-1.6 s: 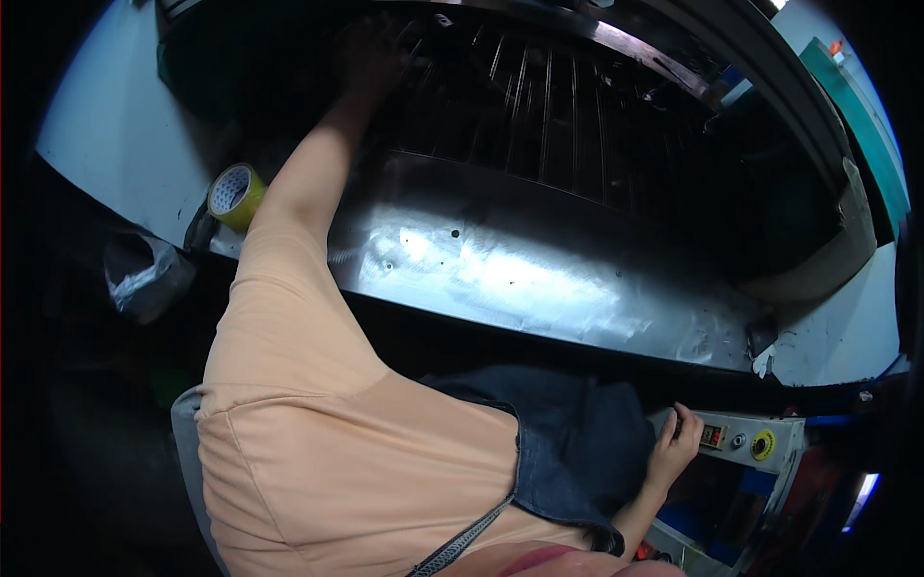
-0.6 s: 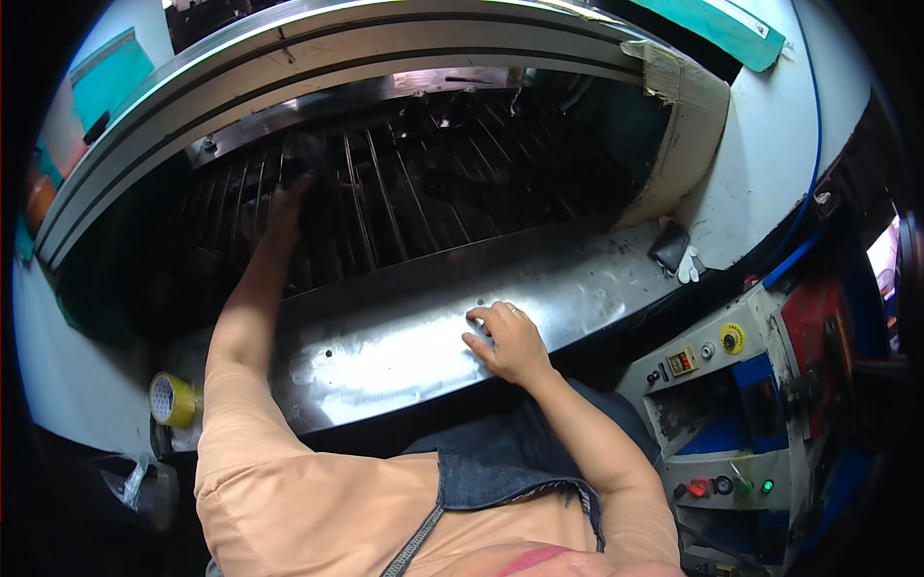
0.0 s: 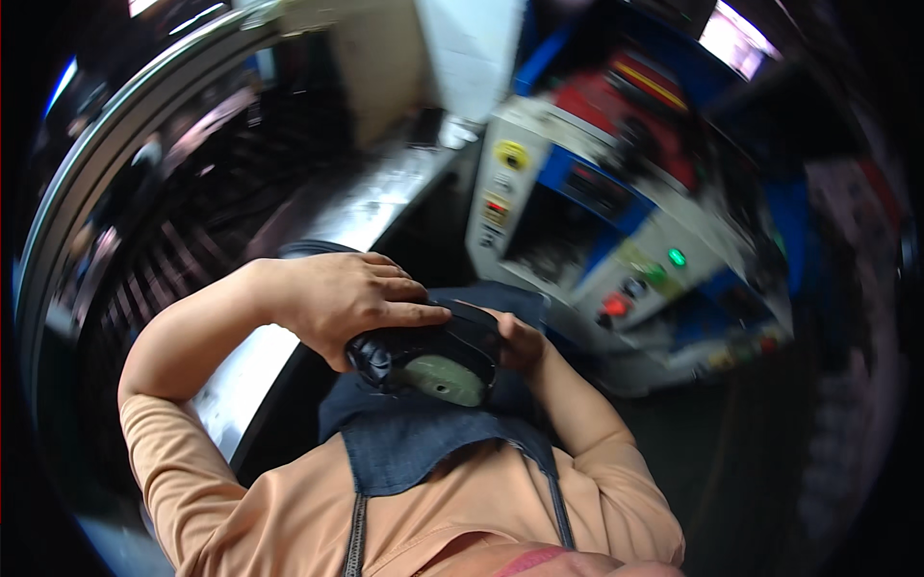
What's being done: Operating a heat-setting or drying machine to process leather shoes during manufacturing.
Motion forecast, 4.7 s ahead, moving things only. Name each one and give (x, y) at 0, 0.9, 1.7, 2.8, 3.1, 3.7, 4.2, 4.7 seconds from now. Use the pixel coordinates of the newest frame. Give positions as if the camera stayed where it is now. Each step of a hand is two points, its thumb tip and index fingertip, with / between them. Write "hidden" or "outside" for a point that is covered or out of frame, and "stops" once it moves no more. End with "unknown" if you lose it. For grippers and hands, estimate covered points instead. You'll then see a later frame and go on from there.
black leather shoe on green last: (426, 353) (776, 186) (752, 216) (748, 210) hidden hidden hidden hidden
black leather shoe on green last: hidden hidden hidden hidden hidden (141, 296) (141, 296) (160, 301)
left hand: (359, 369)/(451, 311) (357, 218)/(347, 198) (357, 218)/(349, 203) (350, 217)/(342, 203) (359, 217)/(348, 205) (385, 220)/(368, 214) (359, 193)/(358, 197) (155, 255)/(128, 258)
right hand: (506, 320)/(440, 308) (780, 195)/(790, 186) (759, 208)/(774, 189) (756, 391)/(753, 390) (682, 383)/(674, 383) (573, 283)/(562, 290) (461, 294)/(465, 294) (475, 297)/(479, 298)

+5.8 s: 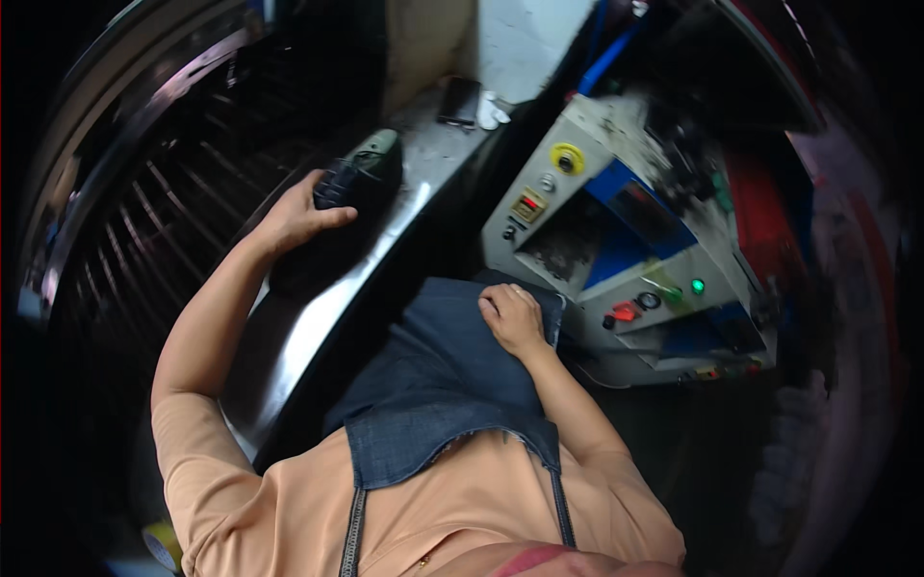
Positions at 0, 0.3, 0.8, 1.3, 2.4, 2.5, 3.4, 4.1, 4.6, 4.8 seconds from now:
black leather shoe on green last: (351, 195) (368, 174) (368, 173) (372, 181) (355, 192) (369, 193) (408, 262) (726, 118) (691, 160) (694, 162)
black leather shoe on green last: (681, 133) (681, 133) (680, 145) (742, 147) (91, 354) (98, 334) hidden hidden hidden hidden
left hand: (347, 205)/(328, 163) (351, 205)/(318, 159) (348, 208)/(309, 166) (347, 192)/(310, 140) (94, 329)/(90, 337) (100, 328)/(91, 349) (370, 178)/(357, 167) (439, 188)/(424, 181) (432, 198)/(422, 185) (440, 192)/(429, 181)
right hand: (490, 303)/(493, 299) (686, 219)/(680, 211) (674, 128)/(701, 128) (772, 202)/(750, 183) (408, 141)/(410, 111) (408, 127)/(408, 110) (482, 285)/(419, 291) (748, 134)/(745, 129) (673, 127)/(697, 115) (680, 131)/(705, 117)

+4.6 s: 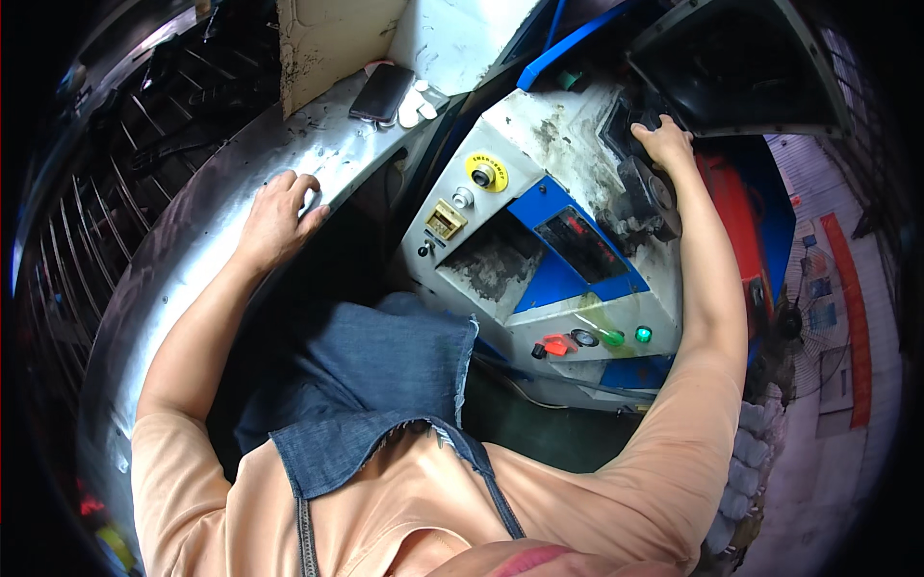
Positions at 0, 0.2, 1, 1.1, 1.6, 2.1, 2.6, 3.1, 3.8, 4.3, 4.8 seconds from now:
left hand: (320, 211)/(311, 195) (329, 204)/(319, 191) (333, 201)/(319, 190) (334, 201)/(320, 188) (316, 184)/(310, 174) (308, 161)/(302, 146) (313, 162)/(307, 144) (315, 159)/(306, 146) (314, 162)/(304, 148) (318, 166)/(308, 153) (323, 188)/(311, 178)
right hand: (632, 127)/(664, 115) (639, 131)/(673, 118) (405, 204)/(410, 190) (392, 213)/(393, 199) (386, 340)/(393, 328) (423, 342)/(431, 343) (416, 336)/(422, 334) (410, 328)/(418, 327) (399, 329)/(409, 329) (409, 336)/(417, 334) (451, 327)/(448, 317)

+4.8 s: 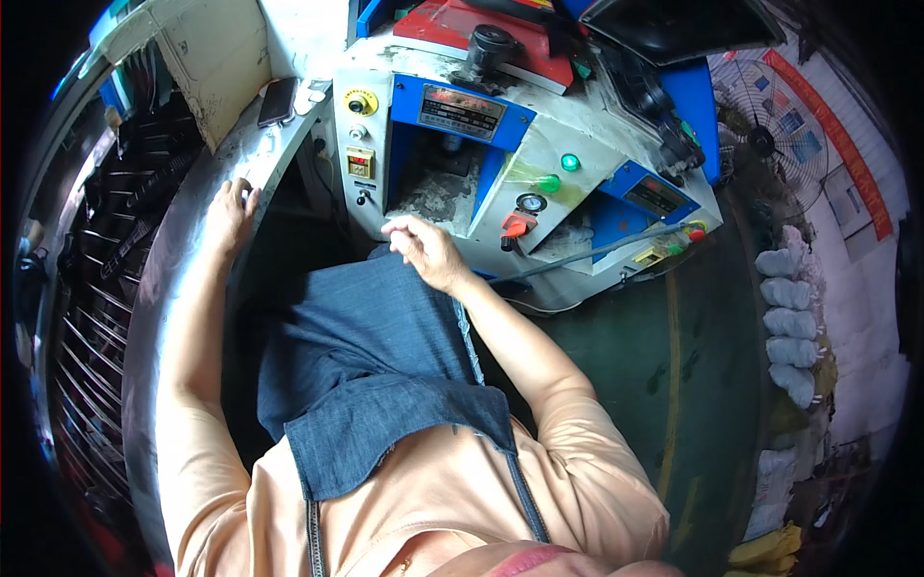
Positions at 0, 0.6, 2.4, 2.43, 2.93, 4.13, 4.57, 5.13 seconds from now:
black leather shoe on green last: (645, 98) (640, 90) (102, 463) (99, 462) hidden hidden hidden hidden
left hand: (255, 190)/(245, 189) (254, 200)/(244, 196) (81, 434)/(87, 443) (82, 437)/(89, 447) (90, 359)/(85, 358) (143, 328)/(141, 344) stops
right hand: (390, 238)/(388, 234) (646, 82)/(670, 74) (281, 284)/(275, 282) (285, 286)/(278, 282) (333, 256)/(332, 253) (361, 246)/(366, 252) stops

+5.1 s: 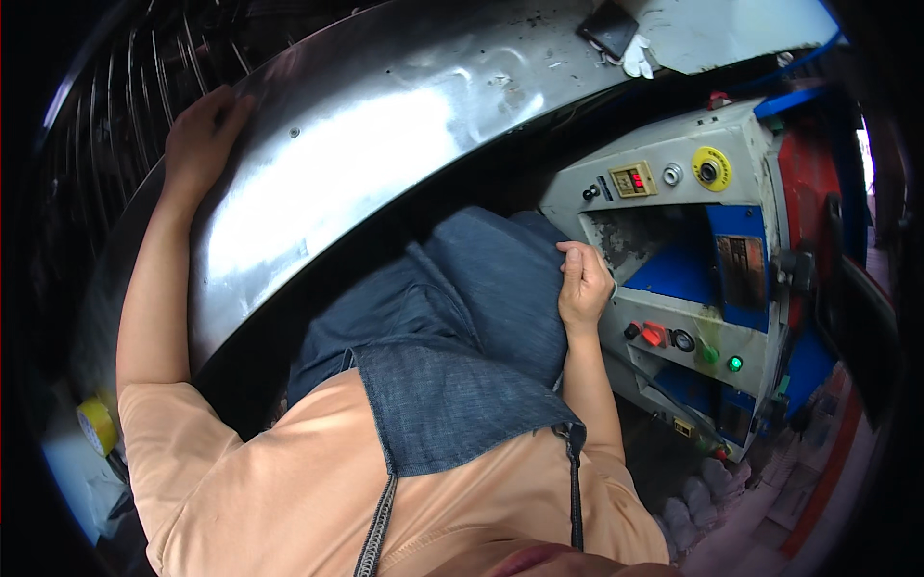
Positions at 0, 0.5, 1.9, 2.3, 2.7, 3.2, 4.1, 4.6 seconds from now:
black leather shoe on green last: hidden hidden (808, 255) (808, 255) (798, 243) (808, 220) (240, 127) (93, 163)
left hand: (248, 102)/(230, 112) (242, 99)/(230, 96) (241, 90)/(244, 82) (246, 78)/(245, 73) (259, 76)/(245, 78) (246, 91)/(235, 94) (178, 142)/(231, 96) (92, 147)/(90, 152)
right hand: (573, 247)/(566, 248) (562, 249)/(562, 249) (567, 254)/(563, 254) (595, 256)/(584, 253) (813, 224)/(828, 226) (835, 250)/(823, 242) (538, 310)/(473, 155) (522, 260)/(489, 230)

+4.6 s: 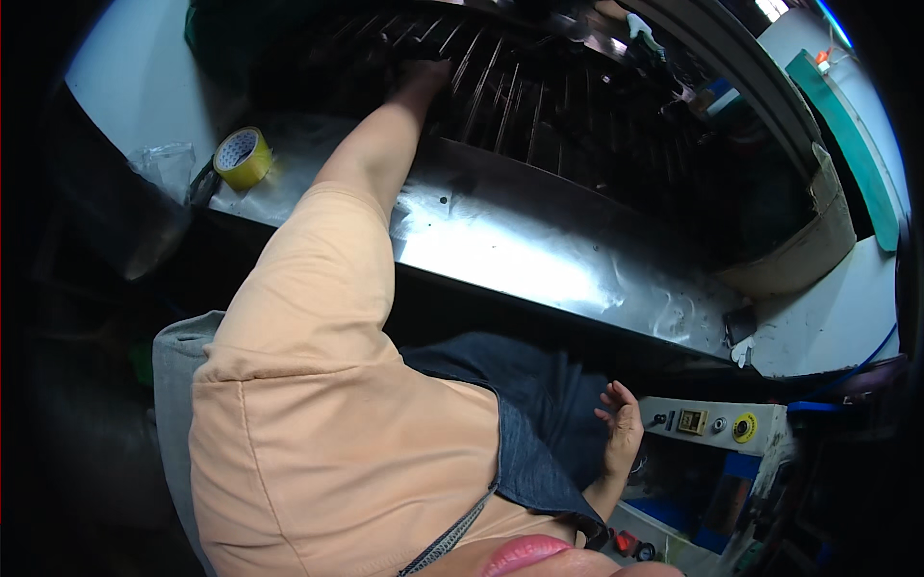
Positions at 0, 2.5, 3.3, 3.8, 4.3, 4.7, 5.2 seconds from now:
left hand: (437, 66)/(429, 64) (602, 248)/(595, 236) (602, 248)/(595, 236) (600, 246)/(593, 235) stops
right hand: (630, 405)/(616, 384) (623, 418)/(626, 417) (624, 425)/(627, 425) stops

